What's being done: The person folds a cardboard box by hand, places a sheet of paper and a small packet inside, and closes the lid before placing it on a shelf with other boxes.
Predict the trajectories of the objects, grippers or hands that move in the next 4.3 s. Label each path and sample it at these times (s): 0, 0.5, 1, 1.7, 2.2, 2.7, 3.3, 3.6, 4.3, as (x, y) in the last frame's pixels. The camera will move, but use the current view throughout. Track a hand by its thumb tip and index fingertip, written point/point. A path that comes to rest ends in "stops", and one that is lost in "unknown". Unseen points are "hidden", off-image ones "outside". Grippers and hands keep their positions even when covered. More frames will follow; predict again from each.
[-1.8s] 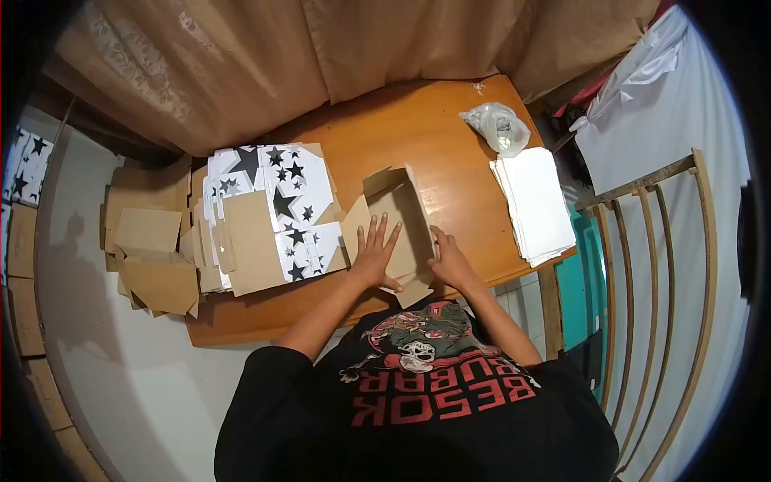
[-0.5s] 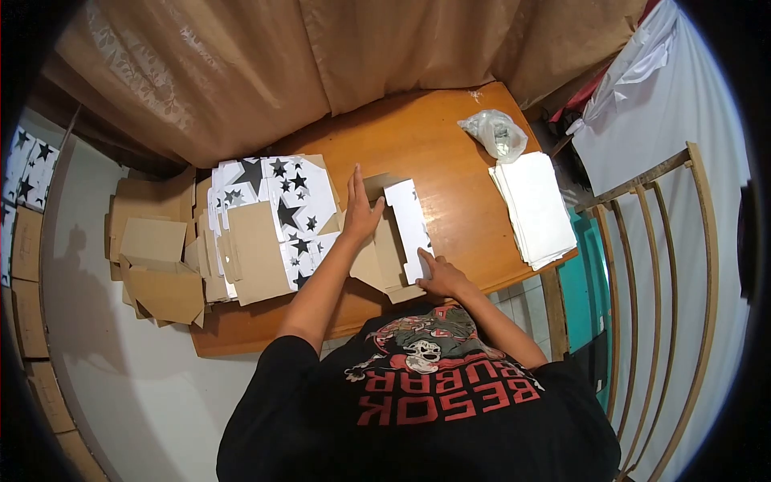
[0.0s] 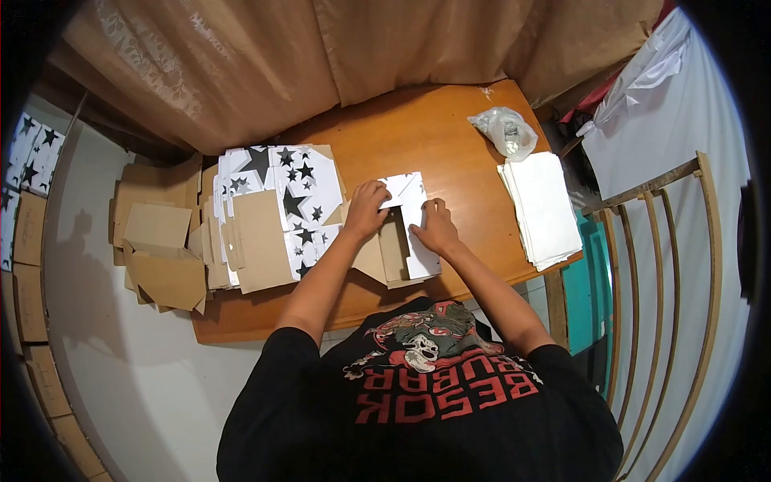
left hand: (386, 210)/(388, 197) (385, 209)/(392, 199) (386, 207)/(392, 198) (386, 237)/(387, 220) (393, 263)/(394, 241) (403, 256)/(399, 248) stops
right hand: (412, 231)/(426, 207) (403, 223)/(416, 193) (406, 220)/(419, 195) (412, 238)/(430, 211) (422, 246)/(425, 221) (414, 245)/(403, 236) (417, 247)/(404, 236) (419, 246)/(406, 235) (421, 245)/(432, 219)

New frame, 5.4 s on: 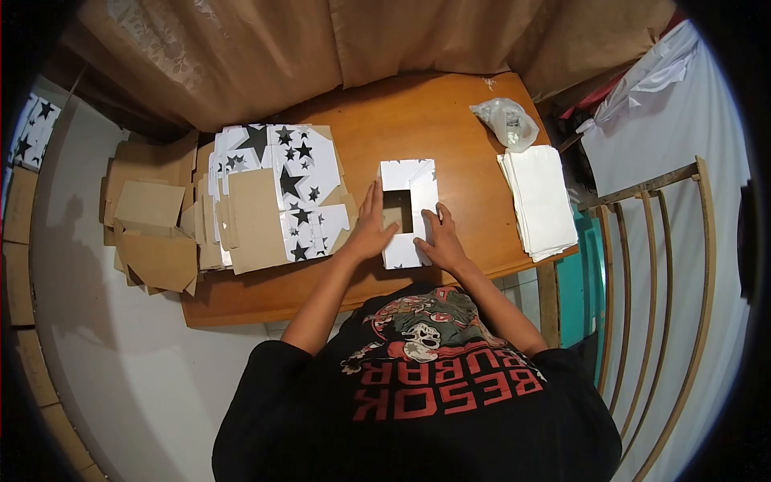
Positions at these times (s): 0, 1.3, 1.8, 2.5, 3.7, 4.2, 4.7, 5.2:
white cardboard box with black stars: (408, 213) (405, 215) (405, 214) (405, 215) (403, 215) (405, 215) (406, 214) (428, 216)
left hand: (397, 220)/(377, 180) (403, 224)/(410, 207) (401, 232)/(399, 192) (406, 245)/(382, 197) (406, 242)/(379, 206) (400, 238)/(370, 207) (375, 216)/(377, 219) (427, 229)/(416, 199)
right hand: (418, 243)/(427, 211) (411, 214)/(424, 193) (420, 206)/(425, 186) (416, 226)/(440, 193) (410, 231)/(426, 198) (413, 230)/(438, 205) (424, 217)/(432, 207) (458, 219)/(446, 223)

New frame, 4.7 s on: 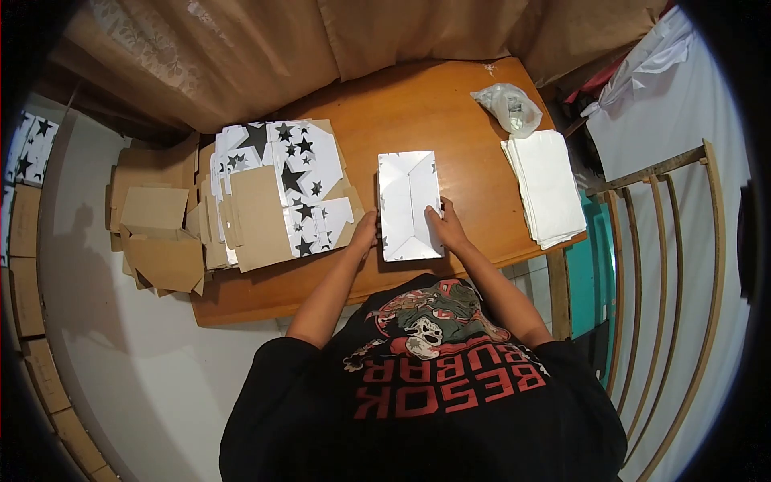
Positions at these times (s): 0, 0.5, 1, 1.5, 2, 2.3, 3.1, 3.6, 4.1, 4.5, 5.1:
white cardboard box with black stars: (410, 205) (432, 206) (458, 195) (432, 195) (430, 199) (425, 197) stops
left hand: (378, 208)/(381, 211) (430, 219)/(418, 190) (449, 233)/(464, 214) (426, 238)/(434, 231) (417, 238)/(412, 224) (405, 238)/(404, 231) (359, 218)/(361, 204) (375, 209)/(370, 201) (375, 210)/(370, 213) (374, 191)/(362, 202) (375, 186)/(365, 200)
right hand: (427, 207)/(436, 196) (462, 208)/(450, 212) (471, 215)/(456, 213) (497, 207)/(483, 213) (451, 237)/(450, 209) (447, 231)/(445, 226) (489, 207)/(487, 195) (471, 206)/(476, 200) (472, 202)/(479, 201) (465, 186)/(475, 198) (463, 178)/(476, 192)

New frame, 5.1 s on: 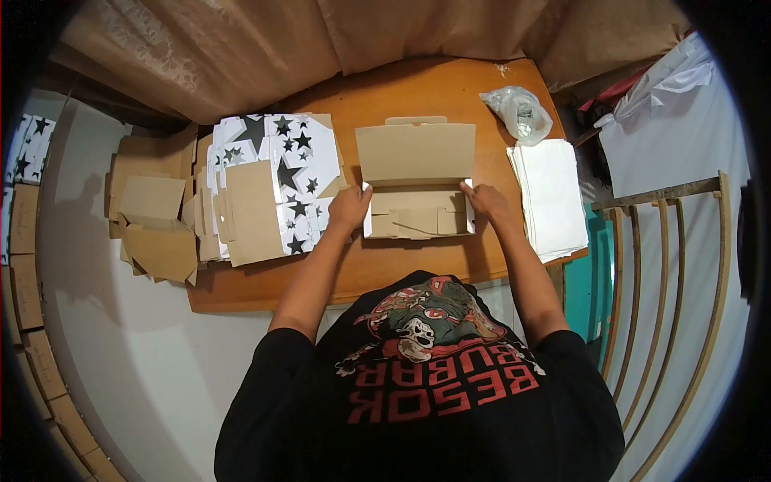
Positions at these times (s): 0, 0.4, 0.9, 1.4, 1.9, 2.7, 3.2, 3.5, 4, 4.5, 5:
left hand: (370, 188)/(360, 201) (366, 185)/(359, 195) (377, 244)/(371, 225) (378, 237)/(383, 225) (380, 240)/(389, 226) (386, 237)/(400, 228) (388, 234)/(397, 228) (392, 234)/(397, 230) (395, 239)/(398, 233) (401, 239)/(402, 235) (405, 237)/(406, 233)
right hand: (462, 185)/(476, 200) (462, 183)/(471, 192) (469, 231)/(476, 225) (453, 242)/(450, 228) (451, 239)/(442, 225) (447, 237)/(437, 228) (444, 233)/(435, 228) (449, 232)/(440, 226) (450, 233)/(442, 228) (445, 236)/(441, 231) (444, 237)/(436, 228)

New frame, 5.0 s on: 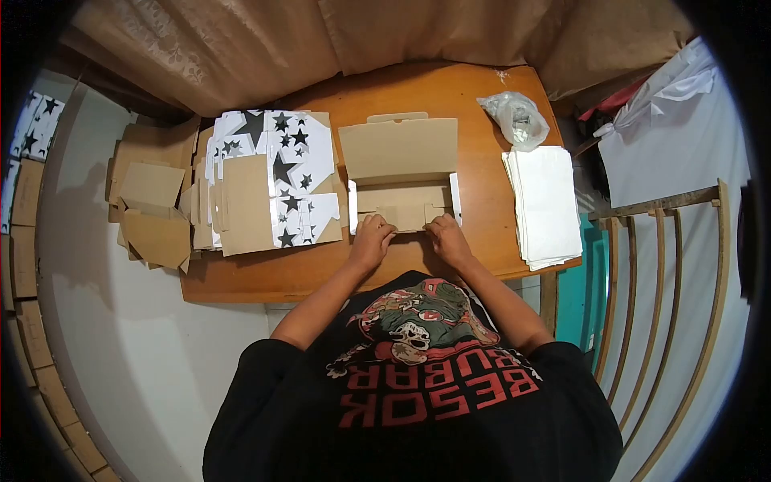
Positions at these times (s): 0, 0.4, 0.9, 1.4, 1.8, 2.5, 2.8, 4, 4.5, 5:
left hand: (393, 235)/(394, 232) (381, 241)/(390, 231) (360, 227)/(352, 208) (362, 225)/(348, 205) (354, 218)/(346, 203) (354, 204)/(344, 191) (353, 205)/(345, 189) (391, 243)/(391, 225) (362, 203)/(352, 181) (347, 162)/(334, 148)
right hand: (433, 237)/(425, 228) (443, 241)/(431, 229) (449, 226)/(445, 209) (453, 212)/(459, 199) (454, 210)/(460, 197) (449, 196)/(462, 210) (451, 194)/(464, 206) (424, 238)/(422, 226) (441, 181)/(446, 153) (443, 153)/(459, 130)

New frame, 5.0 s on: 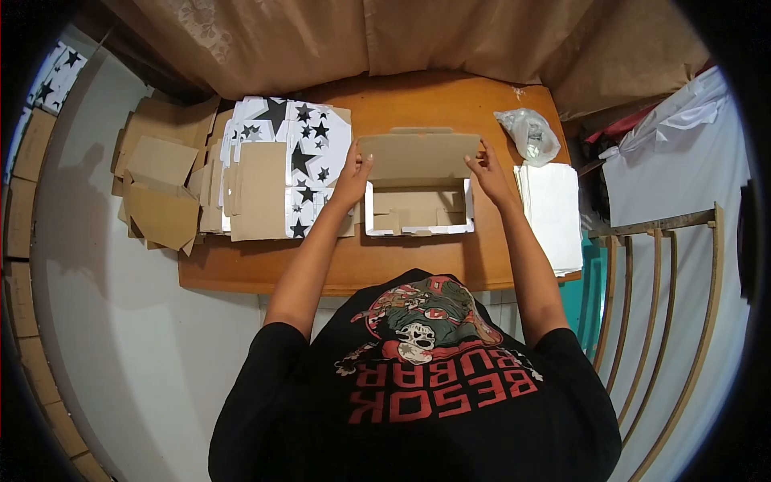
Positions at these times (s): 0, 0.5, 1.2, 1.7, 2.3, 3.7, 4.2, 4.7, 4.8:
left hand: (372, 158)/(359, 143) (382, 224)/(377, 202) (397, 240)/(382, 194) (392, 236)/(383, 193) (392, 235)/(385, 195) (395, 231)/(371, 197) (392, 230)/(372, 194) (383, 226)/(370, 189) (386, 221)/(368, 188)
right hand: (464, 159)/(479, 140) (453, 234)/(458, 210) (435, 239)/(447, 207) (438, 233)/(447, 205) (437, 236)/(447, 205) (449, 211)/(474, 184) (440, 211)/(459, 179) (462, 213)/(473, 204) (461, 220)/(474, 220)

